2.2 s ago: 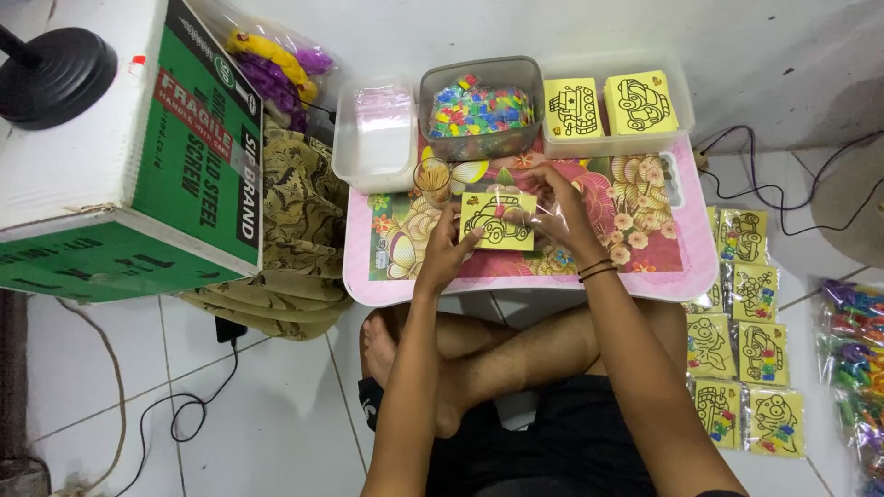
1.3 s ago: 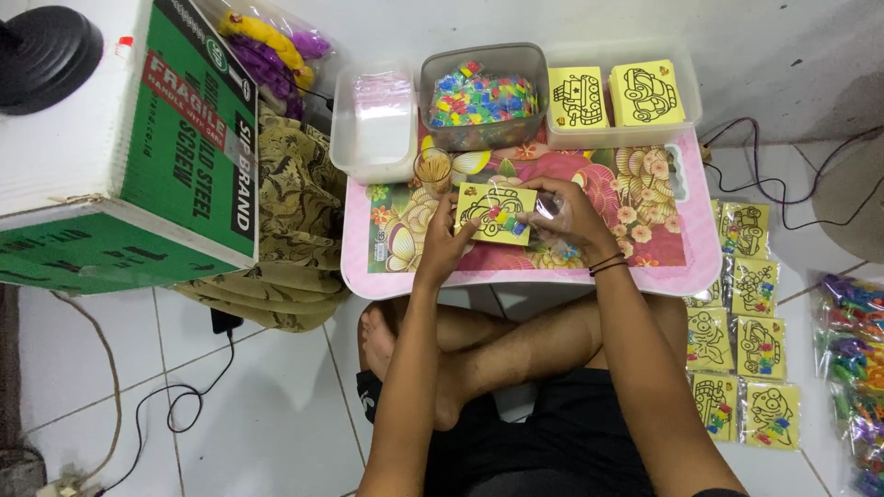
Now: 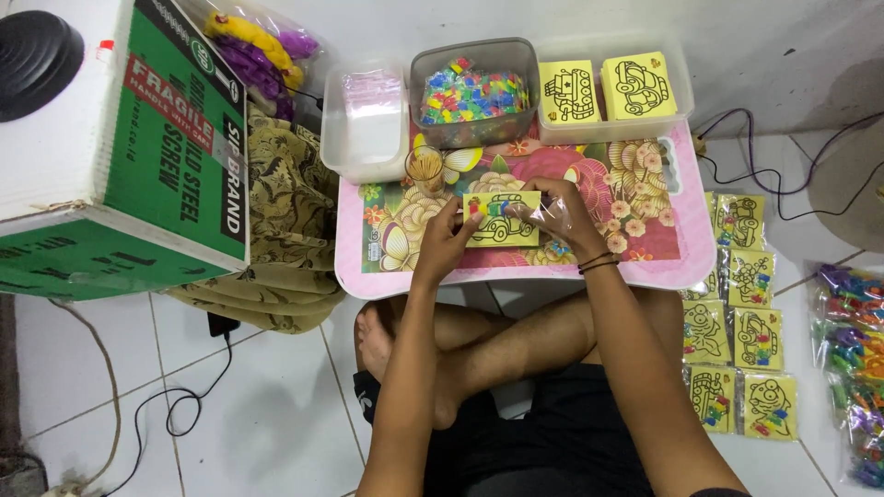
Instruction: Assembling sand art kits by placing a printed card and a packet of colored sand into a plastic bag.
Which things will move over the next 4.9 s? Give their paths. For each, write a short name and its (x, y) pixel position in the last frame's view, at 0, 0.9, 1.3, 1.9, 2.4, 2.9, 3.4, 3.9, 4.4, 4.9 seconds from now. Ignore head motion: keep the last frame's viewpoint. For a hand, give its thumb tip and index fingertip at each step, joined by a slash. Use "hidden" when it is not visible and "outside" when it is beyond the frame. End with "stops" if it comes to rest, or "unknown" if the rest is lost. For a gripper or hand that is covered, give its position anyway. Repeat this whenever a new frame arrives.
yellow car card in a clear plastic bag: (501, 220) (537, 216) (521, 234) (514, 234) (515, 235) (509, 224) (508, 226) (509, 221) (551, 199) (670, 205)
packet of colored sand: (497, 210) (544, 230) (532, 249) (523, 249) (525, 250) (516, 237) (518, 240) (518, 234) (558, 214) (665, 229)
left hand: (480, 214)/(481, 211) (476, 206)/(481, 196) (486, 222)/(477, 203) (491, 227)/(477, 185) (486, 226)/(483, 189) (478, 215)/(472, 184) (482, 222)/(470, 185) (475, 216)/(464, 182) (476, 213)/(484, 206) (469, 210)/(474, 204)
right hand: (512, 209)/(515, 199) (566, 176)/(605, 143) (539, 195)/(563, 152) (536, 199)/(553, 162) (533, 201)/(531, 183) (530, 204)/(532, 195) (531, 198)/(531, 195) (534, 203)/(537, 185) (566, 188)/(567, 168) (684, 213)/(702, 176)

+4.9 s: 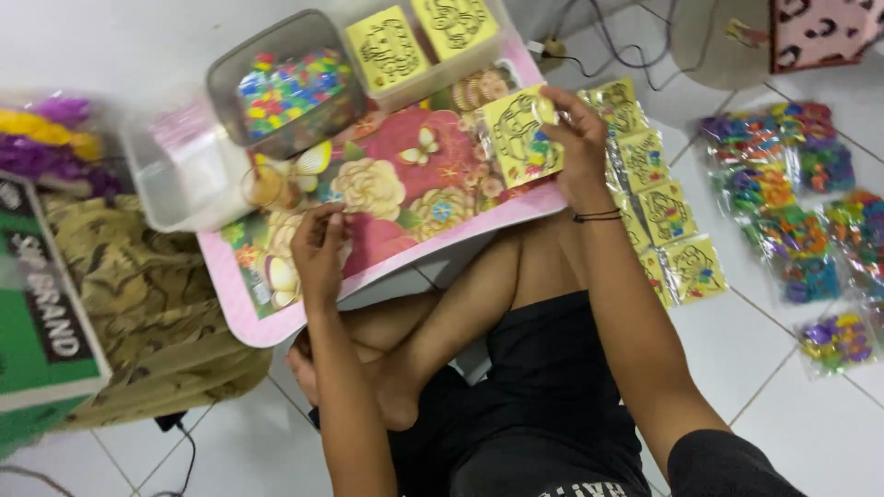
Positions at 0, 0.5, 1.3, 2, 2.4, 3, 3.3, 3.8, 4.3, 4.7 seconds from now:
yellow car card in a clear plastic bag: (524, 135) (627, 143) (644, 160) stops
packet of colored sand: (539, 155) (636, 160) hidden hidden hidden (651, 170) stops
clear plastic bag: hidden hidden hidden hidden hidden (191, 160) (222, 154) (165, 142) (334, 175) (369, 201)
left hand: (338, 218)/(341, 208) (333, 220)/(334, 213) (325, 222)/(326, 215) (333, 218)/(335, 211) (344, 221)/(348, 212) (351, 221)/(355, 215) (364, 228)/(366, 229) (349, 222)/(357, 216) (294, 236)/(340, 197) (352, 210)/(361, 211)
right hand: (545, 134)/(546, 91) (637, 142)/(644, 108) (662, 154)/(656, 135) (645, 124)/(639, 110) (530, 6)/outside (208, 168)/(202, 163) (249, 189)/(233, 165) (179, 152)/(186, 153) (382, 193)/(380, 183) (428, 196)/(386, 188)

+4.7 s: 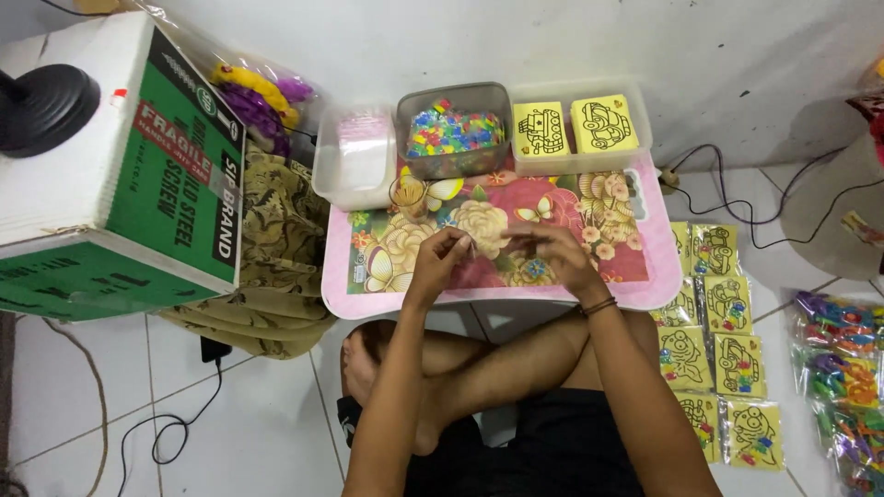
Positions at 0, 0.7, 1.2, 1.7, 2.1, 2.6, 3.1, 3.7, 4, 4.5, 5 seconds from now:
clear plastic bag: (486, 237) (486, 252) (485, 260) stops
yellow car picture card: (605, 124) (605, 124) (605, 124) (605, 124) (605, 124) (607, 118) (608, 123) (618, 92) (587, 120) (541, 196) (535, 205)
left hand: (468, 239)/(473, 243) (484, 248)/(486, 251) (484, 250)/(482, 248) (486, 254)/(486, 254) (488, 254)/(483, 254) (488, 251)/(483, 256) (487, 250)/(482, 255) (484, 250)/(481, 254) (484, 250)/(479, 251) (487, 256)/(484, 258) (488, 259)/(484, 260)
right hand: (538, 252)/(505, 233) (504, 246)/(503, 219) (504, 251)/(498, 233) (509, 235)/(509, 231) (531, 219)/(527, 207) (600, 137)/(599, 130) (594, 154)/(613, 132) (652, 89)/(653, 95) (631, 102)/(624, 108) (567, 196)/(572, 171) (564, 201)/(567, 174)

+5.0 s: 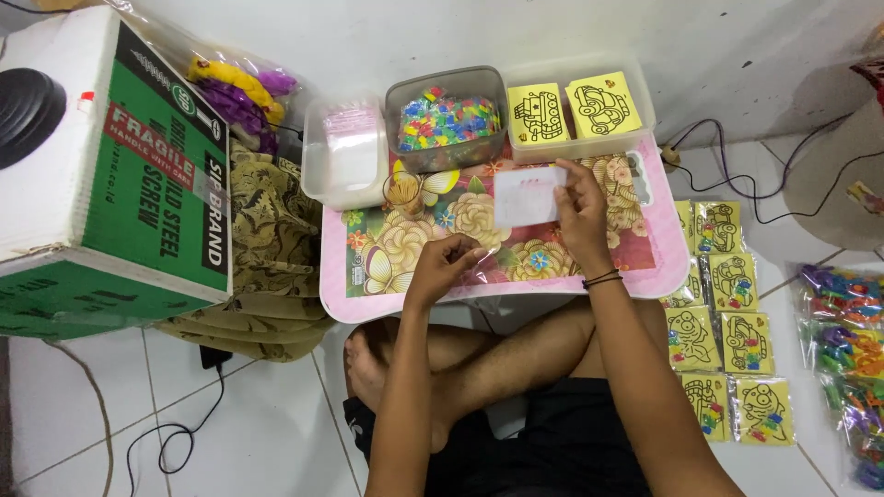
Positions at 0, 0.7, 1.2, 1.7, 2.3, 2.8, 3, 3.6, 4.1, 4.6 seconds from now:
clear plastic bag: (486, 260) (486, 263) (486, 265) (485, 269) (503, 244) (509, 215) (508, 224) (502, 211) (502, 216) (500, 219)
yellow car picture card: (529, 196) (523, 214) (527, 212) (521, 222) (536, 216) (543, 202) (542, 215) (528, 204) (510, 212) (498, 219)
left hand: (483, 254)/(480, 256) (486, 255)/(484, 268) (486, 257)/(489, 256) (486, 259)/(490, 247) (482, 256)/(484, 237) (459, 238)/(458, 224) (456, 235)/(458, 223) (451, 226)/(466, 222) (474, 239)/(471, 232) (472, 239)/(469, 246)
right hand: (559, 190)/(561, 162) (552, 189)/(551, 172) (556, 185)/(553, 168) (544, 194)/(541, 175) (546, 212)/(552, 189) (565, 202)/(564, 181) (563, 208)/(560, 200) (539, 213)/(542, 202) (534, 209)/(544, 190) (536, 208)/(536, 198)

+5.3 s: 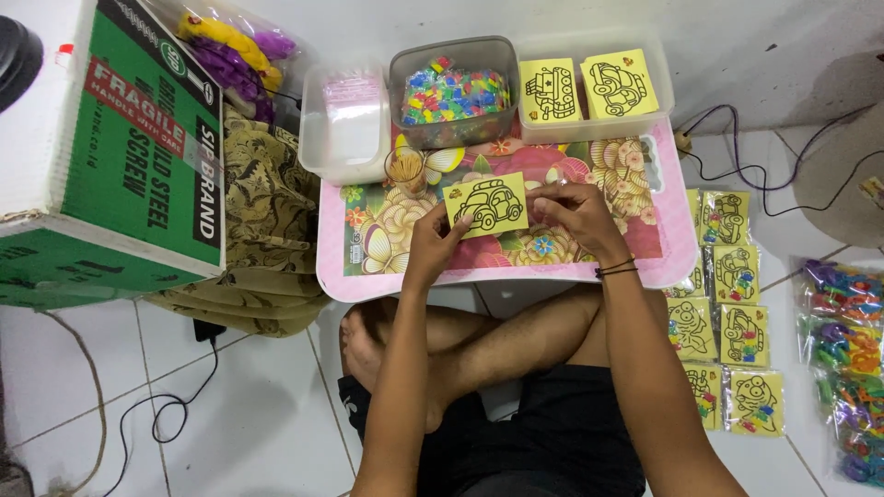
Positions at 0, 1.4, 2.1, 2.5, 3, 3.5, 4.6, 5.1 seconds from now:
clear plastic bag: (503, 203) (493, 198) (480, 206) (477, 206) (495, 202) (498, 204) (501, 210) (503, 220)
packet of colored sand: hidden hidden hidden (425, 91) (530, 112) (546, 188) (525, 198) (493, 208)
right hand: (536, 206)/(532, 195) (575, 165)/(583, 148) (433, 111)/(439, 92) (430, 107)/(433, 101) (534, 120)/(538, 96) (561, 196)/(565, 180) (521, 201)/(539, 166) (504, 222)/(505, 204)

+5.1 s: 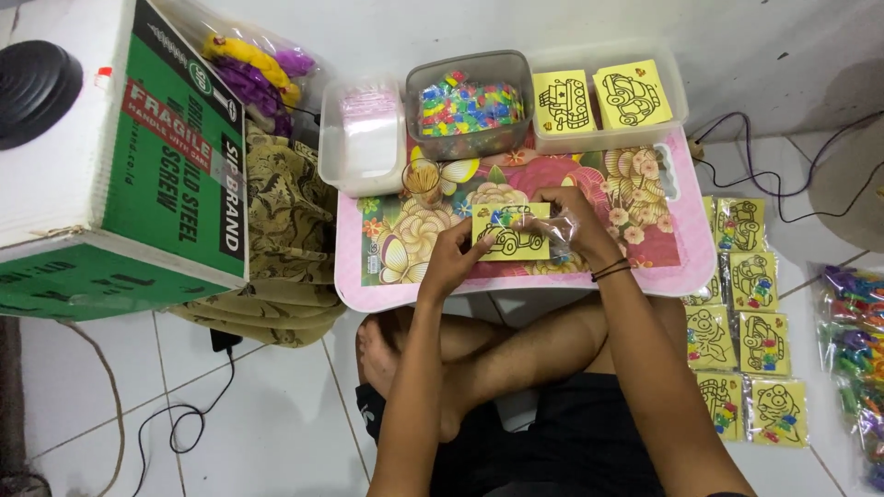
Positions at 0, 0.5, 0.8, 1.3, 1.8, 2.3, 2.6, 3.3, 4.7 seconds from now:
clear plastic bag: (522, 231) (517, 236) (520, 238) (522, 237) (523, 234) (522, 240) (524, 239) (522, 240) (505, 210)
yellow car picture card: (511, 232) (503, 237) (507, 238) (509, 237) (508, 234) (510, 240) (510, 238) (509, 240) (492, 213)
packet of colored sand: (512, 218) (500, 223) (498, 223) (500, 221) (498, 219) (501, 225) (502, 223) (500, 224) (473, 204)
left hand: (494, 238)/(490, 242) (486, 228)/(479, 251) (489, 231)/(478, 255) (485, 229)/(477, 254) (480, 225)/(480, 249) (484, 227)/(480, 253) (486, 227)/(476, 253) (485, 228)/(481, 253) (459, 213)/(469, 230)
right hand: (523, 233)/(525, 215) (518, 231)/(520, 215) (517, 223)/(521, 216) (518, 224)/(524, 213) (529, 220)/(528, 211) (528, 229)/(529, 218) (528, 225)/(528, 214) (523, 228)/(525, 214) (607, 167)/(590, 160)

